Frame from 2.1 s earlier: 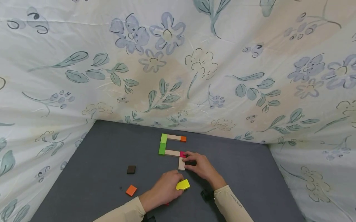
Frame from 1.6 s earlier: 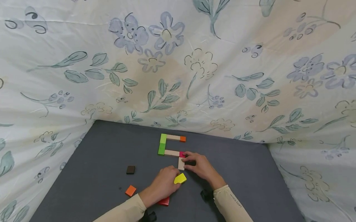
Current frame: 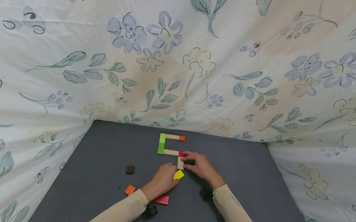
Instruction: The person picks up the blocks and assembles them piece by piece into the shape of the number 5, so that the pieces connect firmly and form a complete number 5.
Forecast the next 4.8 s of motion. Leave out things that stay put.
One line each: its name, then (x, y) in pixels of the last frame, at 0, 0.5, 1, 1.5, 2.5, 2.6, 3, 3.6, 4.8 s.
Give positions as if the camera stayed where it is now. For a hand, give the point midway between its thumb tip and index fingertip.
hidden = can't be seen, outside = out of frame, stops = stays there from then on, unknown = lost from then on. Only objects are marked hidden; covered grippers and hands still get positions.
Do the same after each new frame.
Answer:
left hand: (179, 178) (179, 178) (179, 178) (179, 178) (179, 177) (179, 178) (179, 178) (178, 178) (167, 200)
right hand: (183, 164) (183, 163) (182, 166) (182, 166) (183, 166) (182, 166) (182, 167) (184, 166) (183, 177)

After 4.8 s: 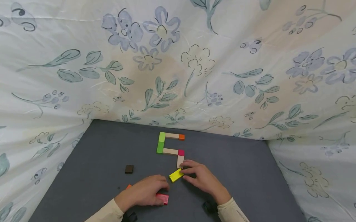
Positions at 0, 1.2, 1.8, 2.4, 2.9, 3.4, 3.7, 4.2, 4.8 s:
red rectangular block: (162, 199) (161, 198) (162, 194) (164, 185) (165, 183) stops
left hand: (167, 200) (165, 203) (166, 198) (169, 189) (170, 185) stops

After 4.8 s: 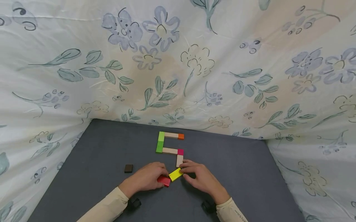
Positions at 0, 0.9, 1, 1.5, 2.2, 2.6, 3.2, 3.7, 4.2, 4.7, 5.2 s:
orange square block: (129, 188) (129, 188) (129, 188) (130, 188) (132, 186) (138, 178) (149, 173) (152, 173) stops
left hand: (168, 183) (145, 174) (143, 178) (136, 192) (137, 191) (143, 184) (153, 176) (155, 178) stops
right hand: (182, 175) (180, 177) (179, 179) (172, 187) stops

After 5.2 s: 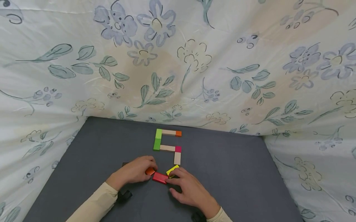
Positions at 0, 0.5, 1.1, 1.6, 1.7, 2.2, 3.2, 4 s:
dark brown square block: (125, 164) (126, 165) (126, 166) (126, 166) (126, 166) (128, 164) (144, 160) hidden
left hand: (155, 175) (139, 163) (130, 168) (129, 168) (130, 168) (131, 166) (147, 162) unknown

